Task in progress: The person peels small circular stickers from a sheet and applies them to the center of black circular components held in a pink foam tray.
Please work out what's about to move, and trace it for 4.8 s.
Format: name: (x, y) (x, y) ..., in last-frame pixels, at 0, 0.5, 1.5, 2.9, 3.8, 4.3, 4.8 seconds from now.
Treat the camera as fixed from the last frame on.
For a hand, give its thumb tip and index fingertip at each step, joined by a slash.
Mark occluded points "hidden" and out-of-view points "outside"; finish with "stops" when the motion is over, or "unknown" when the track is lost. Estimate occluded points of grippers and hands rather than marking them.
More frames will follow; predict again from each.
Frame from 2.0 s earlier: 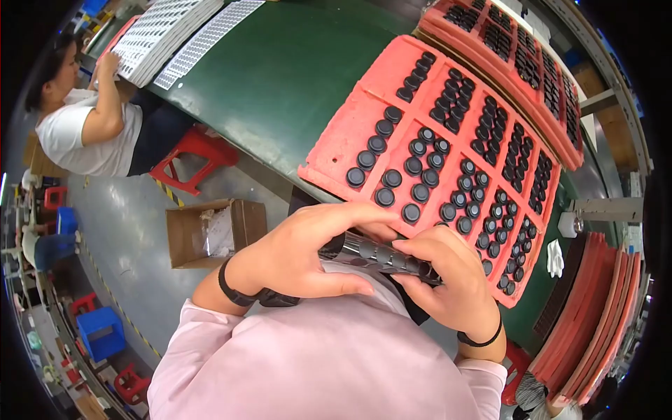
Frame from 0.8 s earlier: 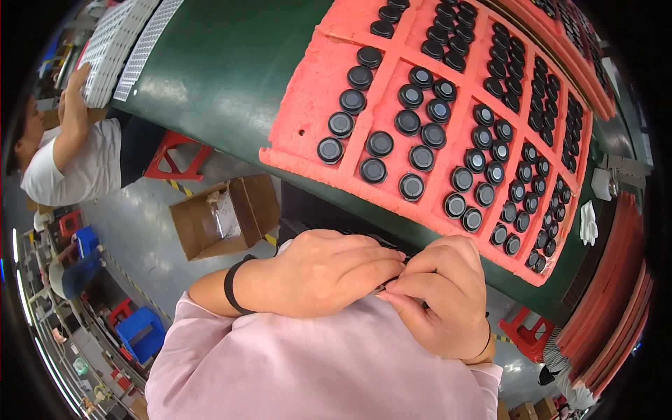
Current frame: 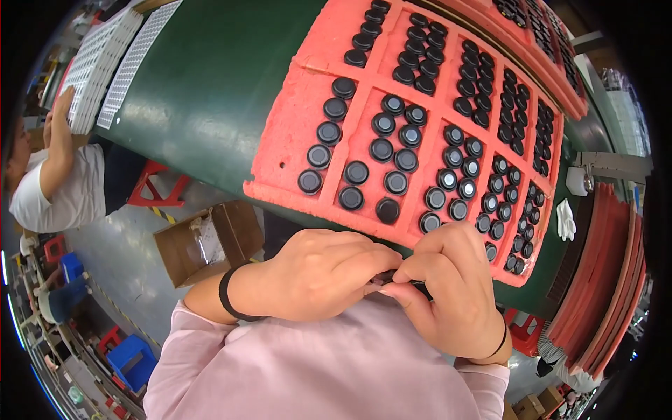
sheet of black round stickers: (386, 278) (387, 225) (397, 210) (395, 220) (430, 207) (432, 214) (431, 214)
small black round sticker: hidden (420, 176) (385, 129) stops
left hand: (365, 278)/(391, 262) (374, 226)/(378, 185) (369, 230)/(361, 185) (376, 231)/(371, 207) (410, 233)/(394, 207) (415, 231)/(403, 190) (414, 230)/(399, 189)
right hand: (387, 287)/(406, 274) (425, 192)/(440, 173) (402, 139)/(407, 132) (402, 232)/(408, 203) (440, 224)/(464, 207) (430, 149)/(433, 141) (425, 150)/(430, 143)

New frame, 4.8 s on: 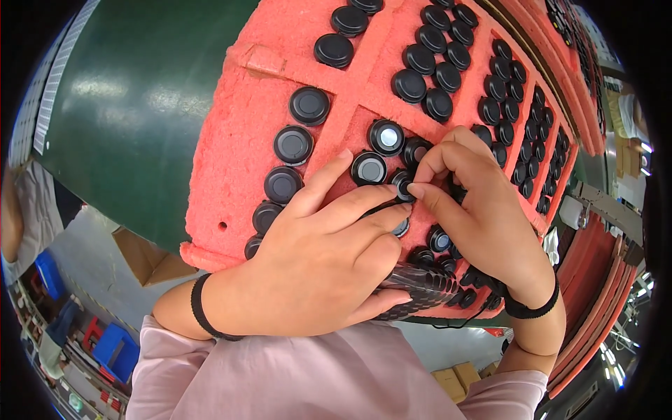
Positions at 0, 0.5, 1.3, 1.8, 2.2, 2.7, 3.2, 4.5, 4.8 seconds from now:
sheet of black round stickers: (416, 289) (415, 288) (416, 287) (391, 288) (390, 284) (397, 285) (398, 283) (388, 285) (385, 283)
left hand: (392, 297)/(381, 259) (393, 293)/(383, 255) (394, 293)/(377, 254) (388, 269)/(379, 244) (384, 260)/(360, 236) (396, 262)/(373, 226) (394, 257)/(372, 225) (400, 256)/(370, 227) (398, 250)/(375, 224)

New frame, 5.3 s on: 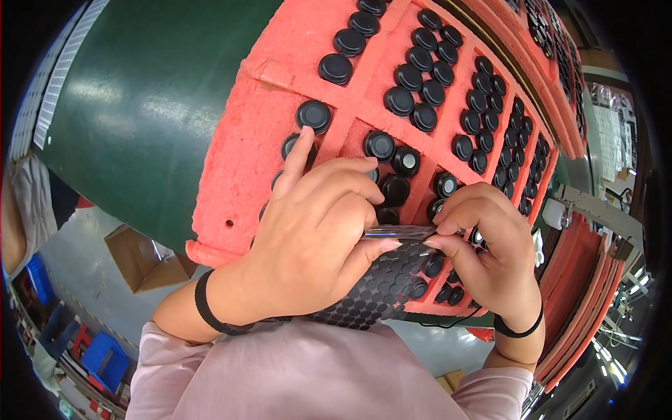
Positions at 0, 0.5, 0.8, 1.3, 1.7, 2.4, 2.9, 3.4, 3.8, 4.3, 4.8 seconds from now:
sheet of black round stickers: (380, 277) (429, 285) (414, 281) (414, 279) (415, 280) (369, 340) (402, 340) (393, 342) (384, 346) (372, 339) (392, 321)
small black round sticker: hidden (432, 165) (411, 162) stops
left hand: (388, 246)/(358, 227) (413, 292)/(375, 264) (410, 276)/(386, 244) (407, 269)/(385, 239) (407, 269)/(387, 238) (355, 360)/(359, 323) (365, 344)/(386, 325) (361, 344)/(384, 337) (348, 344)/(368, 339) (340, 340)/(357, 332) (356, 325)/(376, 301)
right hand: (429, 243)/(446, 231) (438, 177)/(449, 169) (421, 164)/(428, 159) (420, 165)/(424, 159) (424, 159)/(430, 154) (389, 354)/(406, 328) (398, 346)/(420, 333) (396, 344)/(410, 348) (382, 349)/(395, 354) (374, 344)/(388, 349) (417, 319)/(432, 321)

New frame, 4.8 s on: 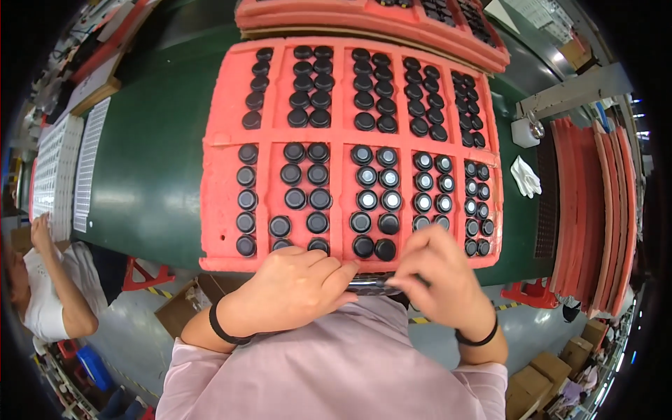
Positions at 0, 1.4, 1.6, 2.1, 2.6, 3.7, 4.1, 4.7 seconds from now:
sheet of black round stickers: (370, 285) (396, 276) (396, 276) (397, 277) (406, 275) (416, 272) stops
left hand: (345, 301)/(349, 270) (363, 286)/(354, 267) (364, 287)/(355, 267) (360, 291)/(357, 266) (375, 287)/(377, 264) (383, 288)/(378, 258) stops
right hand: (394, 276)/(402, 270) (384, 204)/(389, 198) (386, 202)/(388, 197) (415, 261)/(416, 243) (421, 278)/(422, 266) (407, 204)/(410, 195) stops

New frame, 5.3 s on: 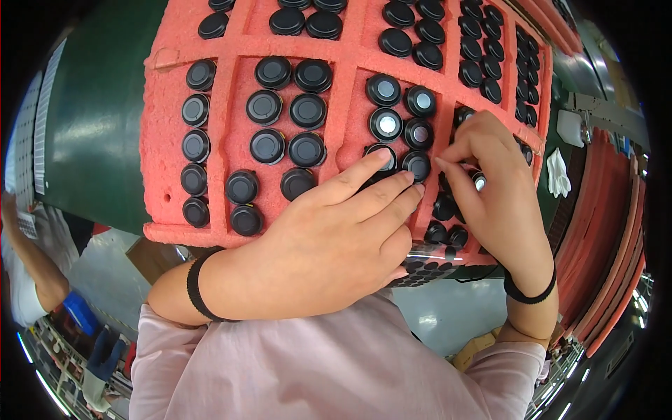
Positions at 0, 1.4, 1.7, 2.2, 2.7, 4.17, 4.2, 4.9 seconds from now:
sheet of black round stickers: (426, 266) (454, 276) (451, 265) (450, 262) (453, 266) (446, 283) (446, 283) (444, 275)
small black round sticker: hidden (471, 193) (454, 176) stops
left hand: (383, 272)/(384, 237) (406, 283)/(417, 250) (409, 268)/(414, 239) (409, 268)/(414, 239) (416, 270)/(420, 241) (419, 293)/(419, 277) (420, 293)/(419, 278) (422, 287)/(429, 265)
right hand: (448, 169)/(455, 160) (470, 200)/(482, 189) (463, 178)/(466, 174) (460, 180)/(465, 173) (473, 181)/(483, 172) (435, 291)/(457, 294) (435, 290)/(458, 293) (445, 291)/(459, 300)

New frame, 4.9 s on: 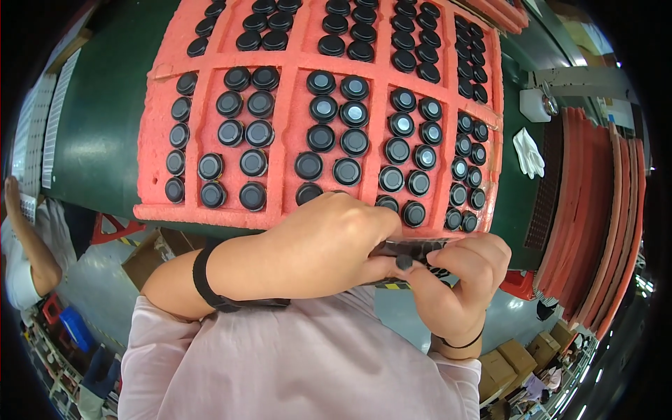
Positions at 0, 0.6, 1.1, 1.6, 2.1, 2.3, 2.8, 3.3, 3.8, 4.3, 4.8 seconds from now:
sheet of black round stickers: (404, 250) (422, 255) (428, 248) (428, 247) (434, 236) (425, 230) (425, 228) (436, 216) (436, 218) (435, 216) (426, 210)
small black round sticker: (404, 262) (429, 160) stops
small black round sticker: hidden hidden hidden hidden hidden hidden hidden (420, 138) (405, 125) stops
left hand: (383, 266)/(386, 240) (388, 236)/(396, 214) (391, 231)/(386, 219) (392, 230)/(387, 218) (387, 247)/(389, 214) (397, 237)/(390, 207) (398, 229)/(386, 205) (393, 231)/(381, 196) (389, 232)/(381, 196) (393, 227)/(383, 192) (388, 213)/(381, 182)
right hand: (407, 267)/(417, 268) (438, 167)/(444, 160) (435, 168)/(443, 163) (439, 166)/(443, 162) (441, 209)/(450, 195) (428, 229)/(437, 209) (426, 218)/(434, 197) (428, 157)/(433, 144) (422, 135)/(422, 128) (421, 136)/(421, 128) (441, 179)/(448, 156)

